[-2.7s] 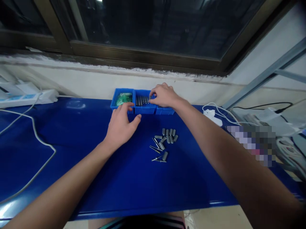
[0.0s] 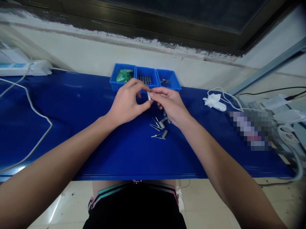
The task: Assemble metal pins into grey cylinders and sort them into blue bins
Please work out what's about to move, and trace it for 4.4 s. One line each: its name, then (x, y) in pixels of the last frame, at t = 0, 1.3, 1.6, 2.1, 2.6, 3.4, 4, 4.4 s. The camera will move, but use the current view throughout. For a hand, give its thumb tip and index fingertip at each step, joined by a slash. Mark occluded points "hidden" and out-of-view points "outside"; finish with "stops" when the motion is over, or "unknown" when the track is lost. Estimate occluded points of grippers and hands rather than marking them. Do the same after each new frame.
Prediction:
grey metal cylinder: (149, 96) (148, 100) (152, 90) (150, 80) (149, 80) hidden hidden hidden
grey metal cylinder: (165, 111) (165, 111) (165, 111) (165, 111) (165, 111) (165, 110) (163, 105) (150, 102)
left hand: (151, 100)/(150, 92) (150, 100)/(148, 92) (148, 92)/(147, 89) (144, 91)/(143, 93) (143, 92)/(144, 93) (142, 91)/(142, 92) (146, 91)/(144, 96) (159, 103)/(148, 107)
right hand: (148, 94)/(148, 92) (149, 104)/(147, 99) (152, 93)/(151, 87) (152, 86)/(150, 83) (153, 86)/(152, 85) (163, 111)/(164, 109) (161, 109)/(162, 107) (149, 107)/(149, 100)

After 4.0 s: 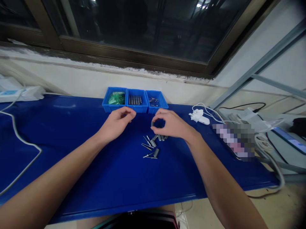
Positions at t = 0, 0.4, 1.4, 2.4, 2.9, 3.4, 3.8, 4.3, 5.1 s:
grey metal cylinder: (153, 124) (141, 124) (146, 96) (142, 100) hidden hidden hidden hidden hidden
grey metal cylinder: (159, 130) (159, 130) (159, 130) (159, 130) (159, 130) (159, 130) (159, 128) (160, 126) (148, 119)
left hand: (137, 113)/(135, 116) (148, 125)/(139, 128) (138, 112)/(137, 115) (134, 113)/(135, 115) (133, 114)/(133, 117) (136, 119)/(137, 114) (138, 126)/(139, 121) stops
right hand: (152, 128)/(152, 125) (140, 128)/(139, 122) (144, 102)/(144, 97) (147, 104)/(144, 102) (144, 103)/(143, 103) (158, 114)/(156, 116) (156, 132)/(155, 130) (152, 126)/(152, 121) (150, 120)/(145, 120)

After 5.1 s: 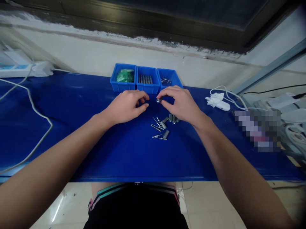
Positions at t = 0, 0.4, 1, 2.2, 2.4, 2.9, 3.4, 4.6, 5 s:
grey metal cylinder: (158, 100) (156, 104) (150, 104) (157, 101) (151, 97) (146, 77) (141, 77) hidden hidden
left hand: (148, 106)/(148, 102) (158, 106)/(154, 104) (155, 102)/(149, 109) (158, 103)/(156, 102) (152, 91)/(142, 104) (145, 89)/(140, 99) (145, 96)/(142, 102) (143, 99)/(143, 101) (144, 100)/(143, 100)
right hand: (161, 101)/(155, 101) (155, 104)/(157, 104) (150, 106)/(150, 106) (159, 84)/(151, 104) (149, 101)/(145, 95) (147, 80)/(146, 80) (143, 78)/(141, 78) (169, 91)/(170, 94) (168, 110)/(175, 111)

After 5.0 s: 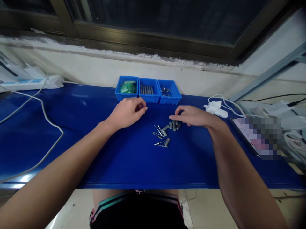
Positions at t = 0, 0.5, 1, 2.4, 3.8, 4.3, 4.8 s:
grey metal cylinder: (174, 121) (169, 116) (163, 111) (153, 107) (154, 108) (154, 107) (152, 110)
left hand: (146, 109)/(144, 109) (146, 111)/(145, 111) (151, 114)/(148, 111) (153, 112)/(153, 104) (152, 111)/(157, 106) (151, 112)/(157, 107) (149, 114)/(154, 109)
right hand: (169, 118)/(175, 118) (167, 118)/(170, 118) (160, 112)/(159, 111) (149, 109)/(153, 113) (153, 103)/(150, 110) (151, 106)/(151, 112) (151, 106)/(149, 111)

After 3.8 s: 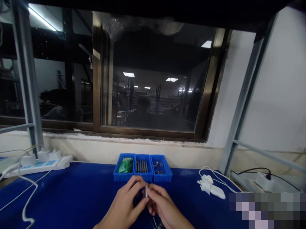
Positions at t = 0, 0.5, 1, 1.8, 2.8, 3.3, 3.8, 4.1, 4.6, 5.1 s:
grey metal cylinder: (146, 191) (147, 191) (145, 194) (143, 196) (152, 178) (148, 157) (139, 161) (140, 161) hidden hidden
left hand: (145, 195)/(149, 189) (144, 197)/(149, 190) (142, 199)/(147, 193) (140, 202)/(144, 195) (144, 206)/(148, 201) (146, 210)/(148, 206) (148, 211)/(149, 206) (147, 209)/(149, 205) (147, 209)/(149, 205) (146, 208)/(148, 203)
right hand: (146, 186)/(144, 193) (143, 190)/(145, 196) (143, 190)/(143, 195) (143, 191)/(141, 197) (150, 180)/(151, 174) (149, 162)/(146, 158) (142, 160)/(141, 163) (141, 161)/(141, 163) (140, 158)/(141, 160) (154, 199)/(155, 192)

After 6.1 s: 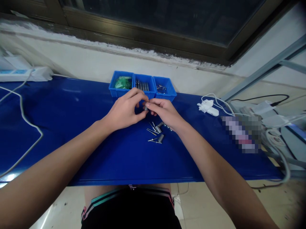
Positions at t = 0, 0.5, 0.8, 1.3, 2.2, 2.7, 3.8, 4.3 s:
grey metal cylinder: (145, 107) (146, 108) (138, 93) (142, 109) (149, 94) (144, 85) hidden hidden
left hand: (145, 111)/(147, 104) (146, 111)/(146, 104) (142, 99)/(138, 91) (146, 108)/(147, 97) (142, 98)/(141, 91) (138, 97)/(139, 96) (138, 92)/(139, 102) (139, 104)/(143, 94)
right hand: (144, 104)/(143, 108) (142, 104)/(148, 109) (147, 103)/(147, 93) (142, 113)/(139, 104) (147, 99)/(146, 91) (145, 86)/(143, 84) (148, 85)/(148, 88) (161, 127)/(159, 126)

